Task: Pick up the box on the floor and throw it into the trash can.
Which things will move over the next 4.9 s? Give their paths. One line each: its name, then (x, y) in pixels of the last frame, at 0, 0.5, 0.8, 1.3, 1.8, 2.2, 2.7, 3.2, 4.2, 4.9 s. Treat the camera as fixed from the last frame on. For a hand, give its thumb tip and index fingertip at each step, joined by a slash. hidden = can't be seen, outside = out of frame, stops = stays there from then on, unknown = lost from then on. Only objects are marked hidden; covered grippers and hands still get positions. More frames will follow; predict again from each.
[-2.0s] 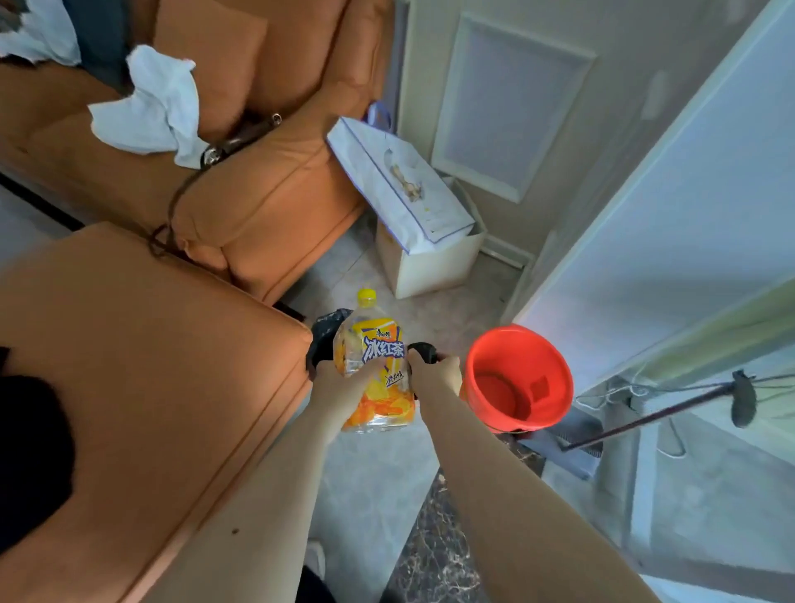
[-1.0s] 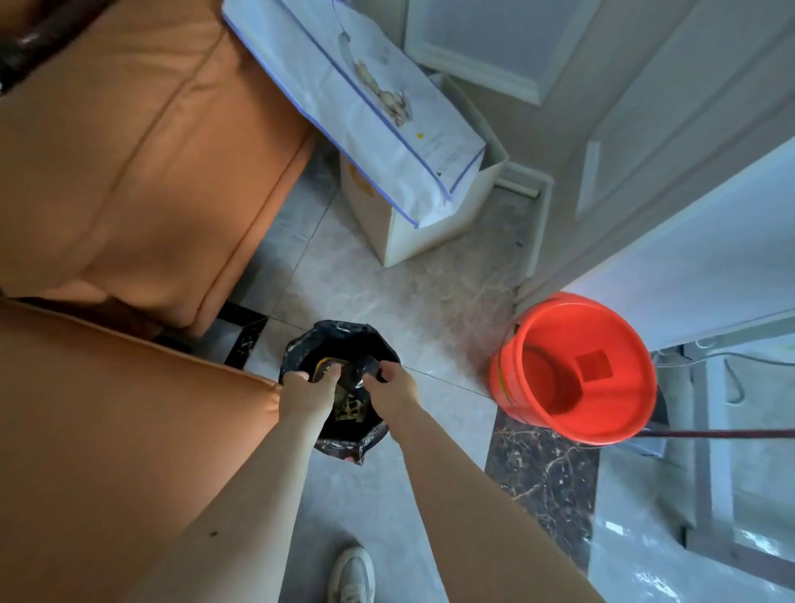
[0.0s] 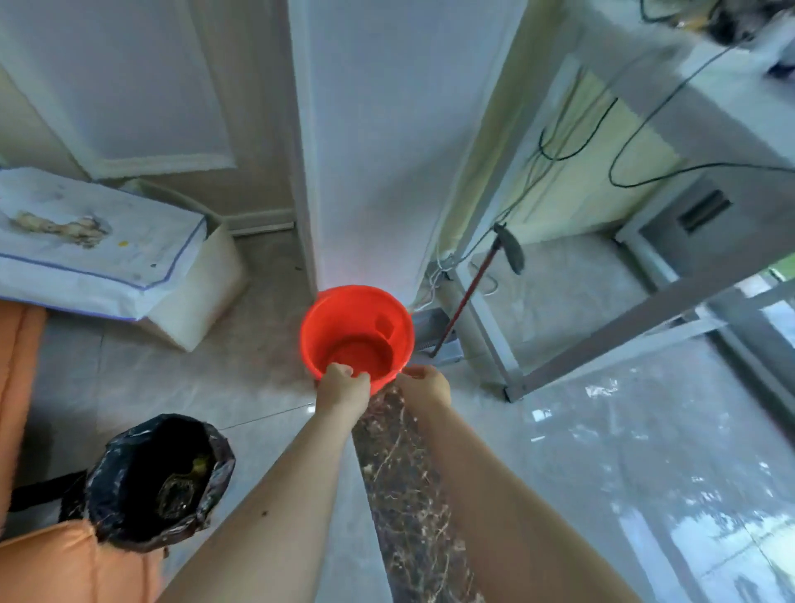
left hand: (363, 374)/(358, 378) (699, 422)/(704, 445) outside outside outside outside outside outside outside outside
right hand: (396, 377)/(398, 372) (777, 450)/(755, 436) outside outside outside outside unknown

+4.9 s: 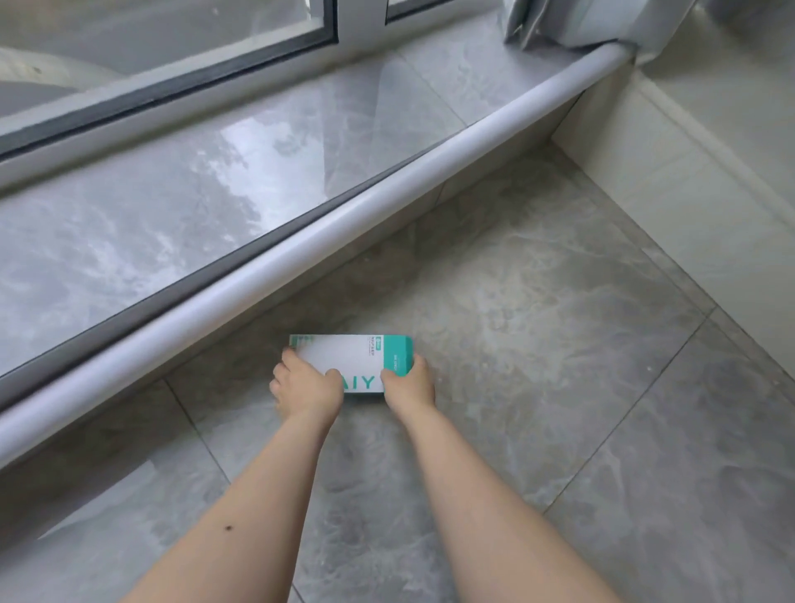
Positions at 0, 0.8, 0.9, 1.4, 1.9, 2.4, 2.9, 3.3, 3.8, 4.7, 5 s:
white and teal box: (352, 363) (410, 332) (432, 274) hidden hidden hidden hidden hidden hidden hidden hidden
left hand: (324, 372)/(285, 355) (332, 330)/(281, 311) (324, 263)/(259, 252) unknown
right hand: (388, 374)/(402, 359) (484, 346)/(511, 323) (535, 295)/(564, 271) unknown

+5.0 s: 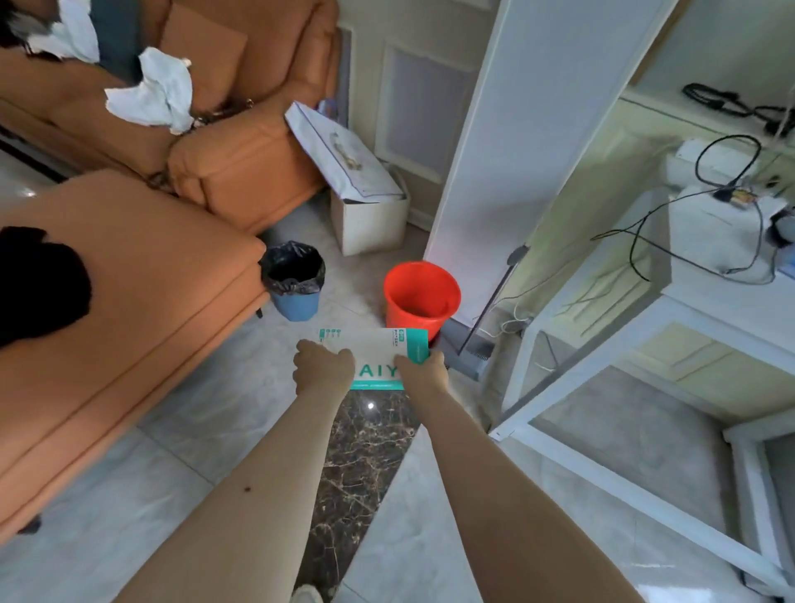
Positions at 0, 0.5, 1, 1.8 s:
white and teal box: (374, 358) (330, 270) (312, 226) (304, 230)
left hand: (340, 355)/(314, 349) (302, 266)/(284, 268) (293, 227)/(277, 230) (283, 230)/(281, 233)
right hand: (397, 358)/(419, 355) (346, 266)/(368, 268) (326, 223)/(337, 226) (320, 230)/(328, 229)

